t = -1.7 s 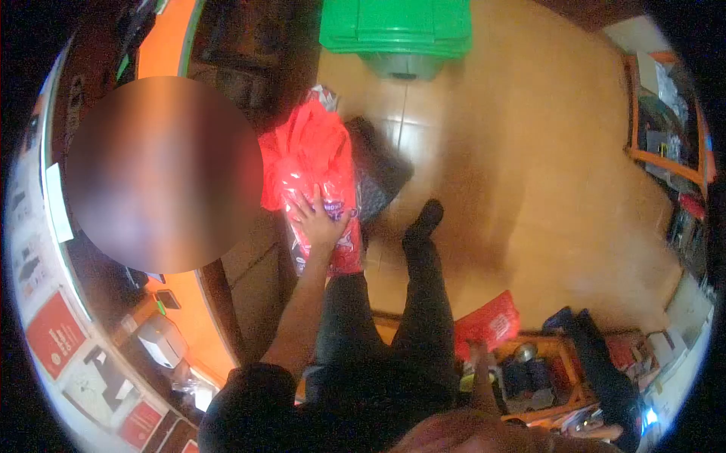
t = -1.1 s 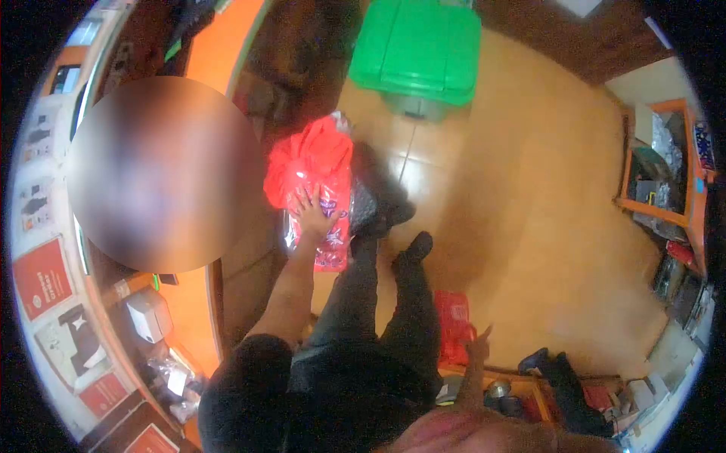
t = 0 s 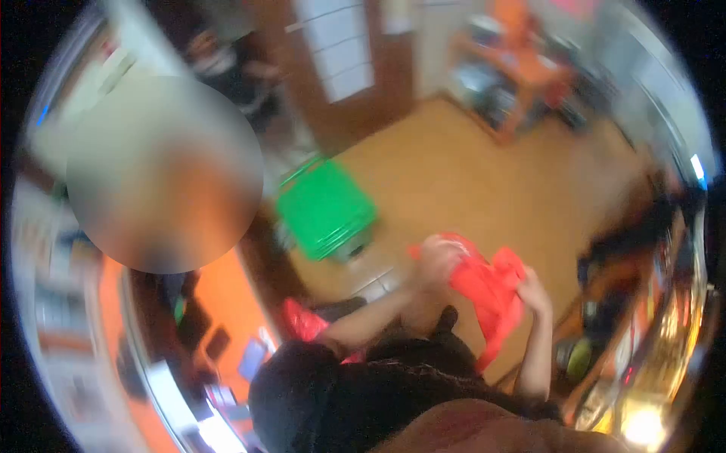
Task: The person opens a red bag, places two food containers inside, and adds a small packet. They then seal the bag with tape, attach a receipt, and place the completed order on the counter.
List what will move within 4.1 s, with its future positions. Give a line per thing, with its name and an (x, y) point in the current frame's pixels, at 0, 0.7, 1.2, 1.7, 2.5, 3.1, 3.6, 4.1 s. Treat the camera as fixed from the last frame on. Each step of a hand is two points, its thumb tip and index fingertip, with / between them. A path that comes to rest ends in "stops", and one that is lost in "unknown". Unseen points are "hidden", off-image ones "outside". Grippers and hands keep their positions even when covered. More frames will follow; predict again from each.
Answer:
red tote bag: (485, 289) (526, 408) (546, 434) (604, 415) outside outside outside hidden
left hand: (452, 263)/(457, 254) (552, 368)/(548, 368) (570, 295)/(531, 292) (604, 406)/(620, 396) outside unknown
right hand: (501, 273)/(495, 265) (528, 413)/(538, 405) (555, 434)/(563, 428) (601, 431)/(609, 426) outside outside outside unknown

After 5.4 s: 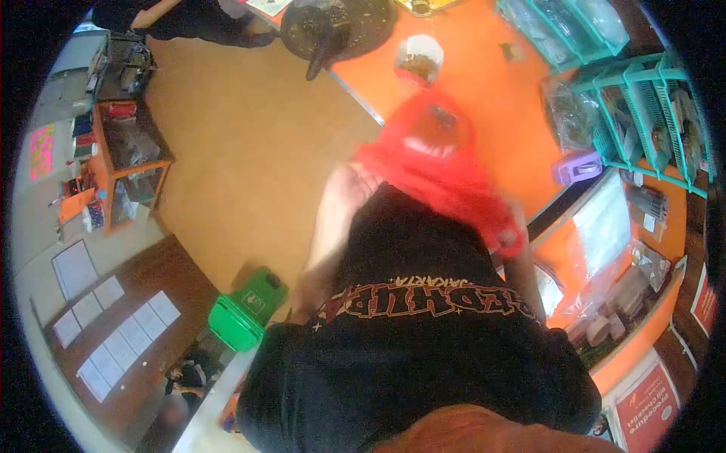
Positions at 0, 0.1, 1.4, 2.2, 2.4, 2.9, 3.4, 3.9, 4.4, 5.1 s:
red tote bag: (437, 179) (451, 190) hidden (444, 152) (470, 148) (479, 159) (507, 190) (507, 182) stops
white and green food box: hidden hidden hidden hidden hidden outside outside outside outside (315, 18)
left hand: (369, 158)/(379, 147) (389, 163)/(402, 155) (446, 139)/(452, 141) (458, 155)/(463, 151) (457, 157)/(456, 148) (462, 177)/(463, 168) (472, 192)/(486, 181) (235, 29)/(242, 28) outside (282, 33)/(286, 39)
right hand: (505, 187)/(494, 166) (534, 189)/(518, 165) (473, 176)/(472, 172) (450, 166)/(446, 159) (460, 171)/(457, 163) (469, 178)/(468, 171) (502, 196)/(502, 189) (432, 96)/(457, 88) (393, 64)/(442, 46) (428, 87)/(456, 66)

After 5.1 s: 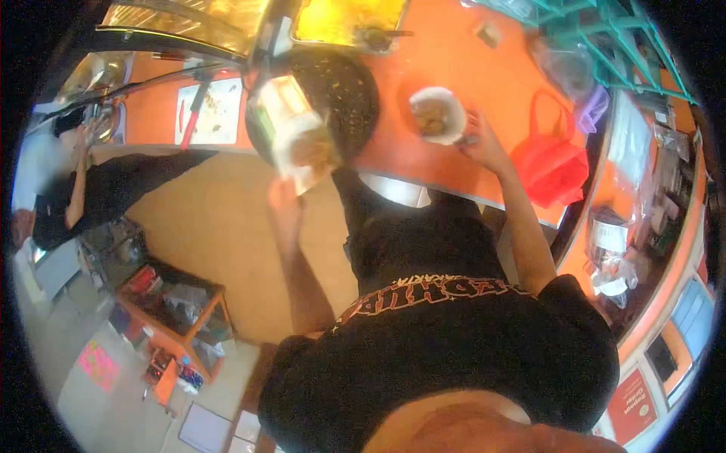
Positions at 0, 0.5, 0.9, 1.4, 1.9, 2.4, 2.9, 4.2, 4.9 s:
red food carton: (437, 116) (476, 98) (486, 125) (481, 126) stops
white and green food box: (297, 134) (398, 146) (405, 111) stops
left hand: (285, 179)/(293, 179) (403, 186)/(398, 186) (455, 154)/(447, 138) (475, 146)/(478, 134) (475, 121)/(468, 118) (480, 128)/(473, 124) (483, 127)/(477, 120) (477, 128)/(470, 122) (483, 126)/(473, 125)
right hand: (460, 140)/(471, 100) (486, 126)/(476, 81) (507, 151)/(508, 108) (489, 123)/(475, 121) (500, 127)/(498, 112) (485, 121)/(490, 125) (485, 120)/(493, 131) (486, 125)/(486, 123) (487, 122)/(489, 121)

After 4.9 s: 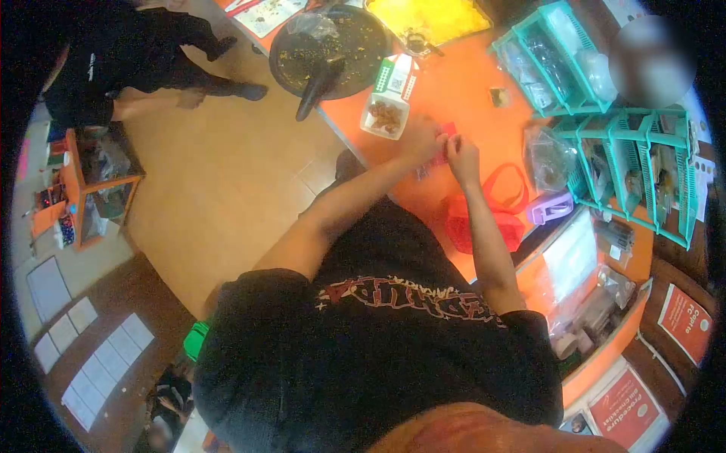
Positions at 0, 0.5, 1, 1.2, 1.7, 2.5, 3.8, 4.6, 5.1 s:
red food carton: (442, 142) (437, 143) (448, 139) (475, 130) hidden hidden (488, 132) stops
white and green food box: (390, 97) (390, 97) (390, 101) (390, 122) (394, 153) (392, 160) (387, 149) (378, 146) (490, 247)
left hand: (445, 138)/(438, 134) (442, 135)/(434, 134) (388, 140)/(395, 125) (392, 161)/(396, 154) (389, 132)/(379, 118) (373, 182)/(380, 165) (389, 172)/(390, 145) (375, 166)/(398, 141) (479, 260)/(504, 247)
right hand: (451, 137)/(452, 140) (445, 141)/(447, 140) (433, 146)/(448, 122) (456, 132)/(477, 115) (405, 122)/(407, 109) (421, 168)/(419, 160) (396, 146)/(404, 127) (497, 231)/(516, 233) (499, 244)/(508, 246)

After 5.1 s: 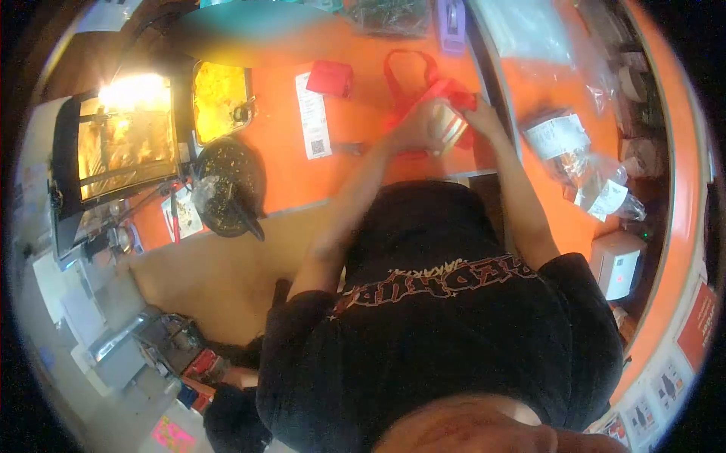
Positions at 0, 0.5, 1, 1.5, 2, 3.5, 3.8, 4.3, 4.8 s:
red tote bag: (431, 113) (422, 119) (413, 110) (407, 108) (410, 114) (401, 109) (396, 100) stops
red food carton: (330, 78) (330, 78) (330, 78) (336, 66) (428, 97) (422, 102) (422, 102) (422, 102) hidden
white and green food box: (446, 126) (416, 117) (390, 112) (381, 107) stops
left hand: (445, 150)/(447, 111) (422, 127)/(418, 95) (392, 126)/(401, 95) (336, 79)/(337, 46) (424, 115)/(421, 78) (356, 116)/(353, 116) (283, 32)/(282, 32) outside outside
right hand: (460, 108)/(471, 96) (438, 107)/(448, 86) (441, 98)/(449, 88) (434, 102)/(447, 84) (445, 91)/(448, 94) (437, 100)/(444, 96) (445, 90)/(450, 83) (476, 74)/(483, 69) (469, 71)/(487, 65)

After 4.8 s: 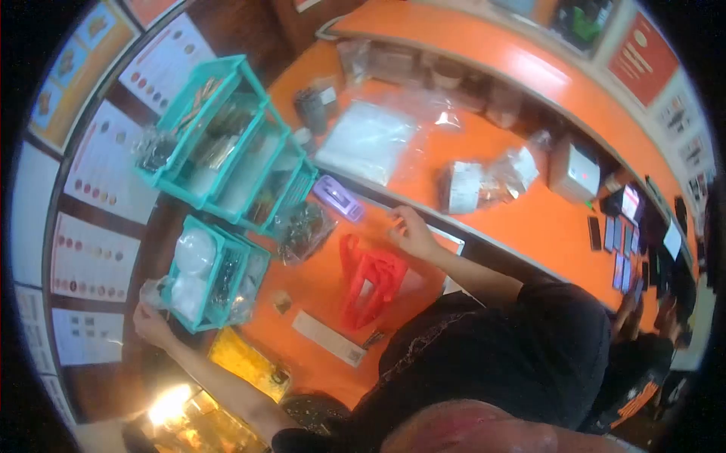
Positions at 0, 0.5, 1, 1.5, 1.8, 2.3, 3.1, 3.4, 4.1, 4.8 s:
clear plastic glove: (152, 294) (325, 282) (345, 286) (353, 275) (352, 278) (351, 282) (348, 285) hidden hidden hidden
small sauce packet: (282, 301) (282, 301) (282, 301) (282, 301) (282, 301) (282, 301) (282, 301) (285, 295) (356, 289) hidden
left hand: (144, 304)/(143, 305) (293, 304)/(296, 293) (338, 303)/(338, 298) (353, 287)/(350, 282) (355, 285)/(349, 282) (357, 282)/(354, 280) (303, 309)/(299, 301) (291, 294)/(275, 285) (363, 294)/(351, 285) (345, 314)/(335, 310)
right hand: (389, 232)/(392, 216) (355, 291)/(342, 284) (365, 275)/(359, 277) (359, 267)/(356, 260) (350, 265)/(348, 254) (365, 262)/(356, 259) (351, 291)/(352, 286) (356, 299)/(354, 299) (385, 326)/(381, 320) (382, 298)/(376, 271)

